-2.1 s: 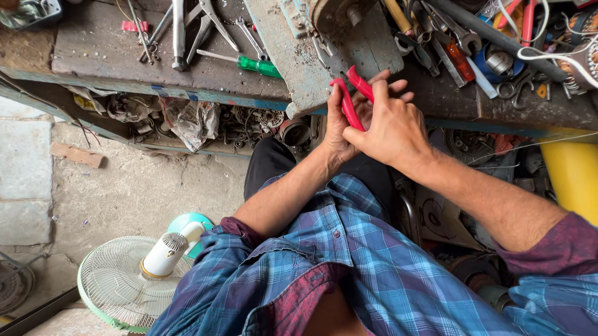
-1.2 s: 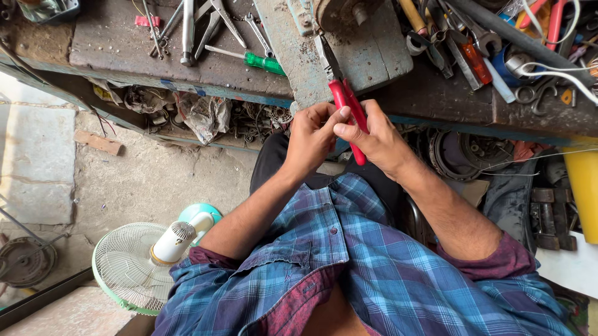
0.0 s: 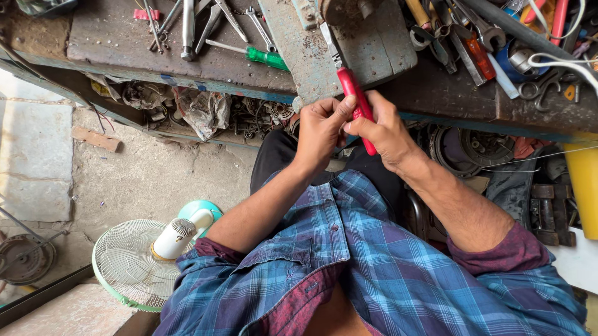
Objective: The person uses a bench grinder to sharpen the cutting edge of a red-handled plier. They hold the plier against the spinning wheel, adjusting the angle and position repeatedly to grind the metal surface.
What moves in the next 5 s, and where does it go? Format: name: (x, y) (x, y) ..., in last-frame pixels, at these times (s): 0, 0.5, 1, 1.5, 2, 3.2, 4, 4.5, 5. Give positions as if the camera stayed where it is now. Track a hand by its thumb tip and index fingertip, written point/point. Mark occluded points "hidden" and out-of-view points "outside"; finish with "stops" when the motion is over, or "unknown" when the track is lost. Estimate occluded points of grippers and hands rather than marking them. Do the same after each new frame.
red-handled pliers: (348, 84) (347, 81) (343, 85) (347, 83) (339, 88) (342, 89) (343, 104) (336, 91) (339, 90)
left hand: (348, 100)/(348, 122) (344, 101)/(351, 121) (350, 97)/(348, 120) (340, 104)/(347, 126) (344, 102)/(346, 119) (336, 89)/(380, 85) (337, 124)/(328, 127) (335, 101)/(323, 104) (354, 99)/(334, 97)
right hand: (348, 123)/(349, 104) (348, 127)/(366, 101) (350, 123)/(343, 114) (343, 125)/(367, 96) (343, 129)/(341, 109) (343, 130)/(352, 98) (366, 148)/(334, 127) (357, 127)/(327, 111) (354, 123)/(330, 118)

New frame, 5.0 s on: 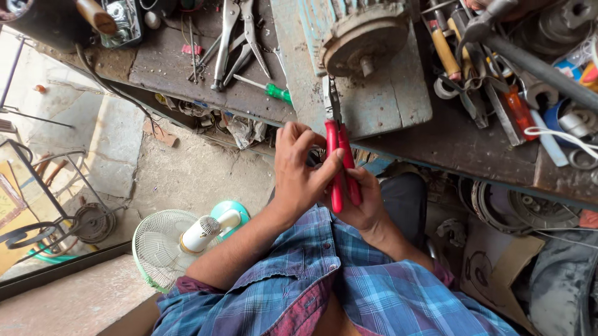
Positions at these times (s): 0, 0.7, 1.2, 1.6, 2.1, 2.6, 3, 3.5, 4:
red-handled pliers: (335, 135) (345, 134) (345, 137) (344, 134) (347, 134) (342, 131) (350, 128) (344, 131) (344, 131)
left hand: (341, 152)/(323, 146) (308, 62)/(298, 45) (315, 23)/outside (314, 21)/(304, 1) (313, 23)/(307, 3) (312, 26)/(308, 3) stops
right hand: (352, 168)/(329, 159) (359, 179)/(329, 148) (359, 183)/(328, 149) (352, 178)/(329, 151) (364, 180)/(331, 155) (363, 163)/(331, 161) (369, 162)/(338, 161) stops

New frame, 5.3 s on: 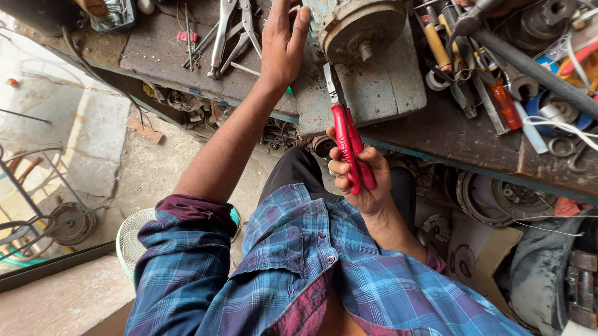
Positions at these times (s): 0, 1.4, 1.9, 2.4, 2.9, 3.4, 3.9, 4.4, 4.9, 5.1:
red-handled pliers: (341, 120) (337, 122) (348, 122) (342, 143) (339, 151) (339, 133) (344, 124) (338, 129) stops
right hand: (366, 154)/(327, 129) (348, 156)/(313, 139) (347, 160)/(317, 140) (344, 186)/(324, 163) (337, 193)/(333, 161) (336, 170)/(341, 142) (337, 161)/(353, 152) (331, 173)/(351, 159) (326, 178)/(339, 159) (319, 175)/(337, 163)

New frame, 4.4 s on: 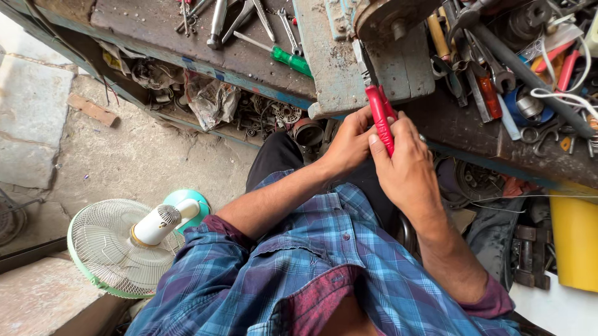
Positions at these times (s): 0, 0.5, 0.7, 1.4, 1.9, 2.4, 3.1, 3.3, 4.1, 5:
left hand: (388, 125)/(394, 119) (378, 126)/(386, 119) (378, 124)/(387, 118) (373, 119)/(380, 115) (371, 105)/(390, 121) (369, 110)/(377, 113) (370, 102)/(372, 118) (363, 105)/(376, 121) (368, 107)/(366, 124) (383, 107)/(370, 128)
right hand: (374, 137)/(390, 125) (375, 139)/(382, 123) (367, 136)/(380, 126) (366, 131)/(382, 114) (370, 129)/(379, 117) (362, 132)/(388, 115) (376, 122)/(370, 124) (366, 120)/(380, 114) (375, 129)/(364, 117) (374, 136)/(363, 118)

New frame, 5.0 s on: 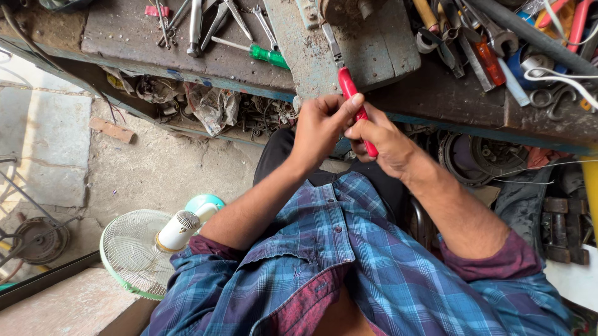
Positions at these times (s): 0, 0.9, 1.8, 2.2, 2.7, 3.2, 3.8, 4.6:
left hand: (358, 101)/(350, 123) (345, 99)/(382, 87) (349, 100)/(364, 107) (353, 99)/(355, 114) (351, 100)/(354, 113) (351, 105)/(357, 115) (353, 96)/(355, 110) (363, 104)/(361, 117)
right hand: (352, 133)/(342, 114) (353, 130)/(363, 104) (352, 128)/(383, 99) (356, 123)/(354, 116) (354, 119)/(354, 115) (349, 127)/(358, 114) (355, 118)/(345, 111) (357, 117)/(367, 102)

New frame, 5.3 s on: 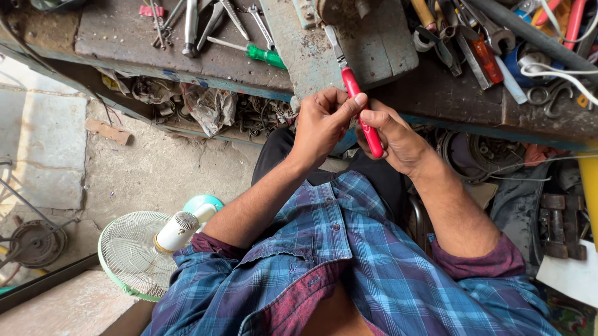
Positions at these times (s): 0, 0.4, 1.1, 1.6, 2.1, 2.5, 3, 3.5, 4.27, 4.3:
red-handled pliers: (351, 85) (347, 81) (345, 95) (385, 163) (373, 158) (352, 123) (350, 106) (343, 86) (352, 83) (352, 84)
left hand: (361, 95)/(348, 115) (357, 93)/(346, 113) (346, 101)/(336, 118) (326, 23)/(311, 28) (323, 25)/(313, 35) (345, 117)/(335, 123) (355, 95)/(349, 121) (340, 73)/(346, 102) (344, 97)/(353, 121) (346, 99)/(355, 122)
right hand: (369, 110)/(347, 107) (365, 105)/(352, 113) (354, 127)/(376, 111) (392, 179)/(388, 181) (379, 187)/(370, 178) (360, 157)/(352, 125) (348, 141)/(346, 121) (352, 125)/(355, 111) (350, 122)/(378, 93) (349, 122)/(374, 96)

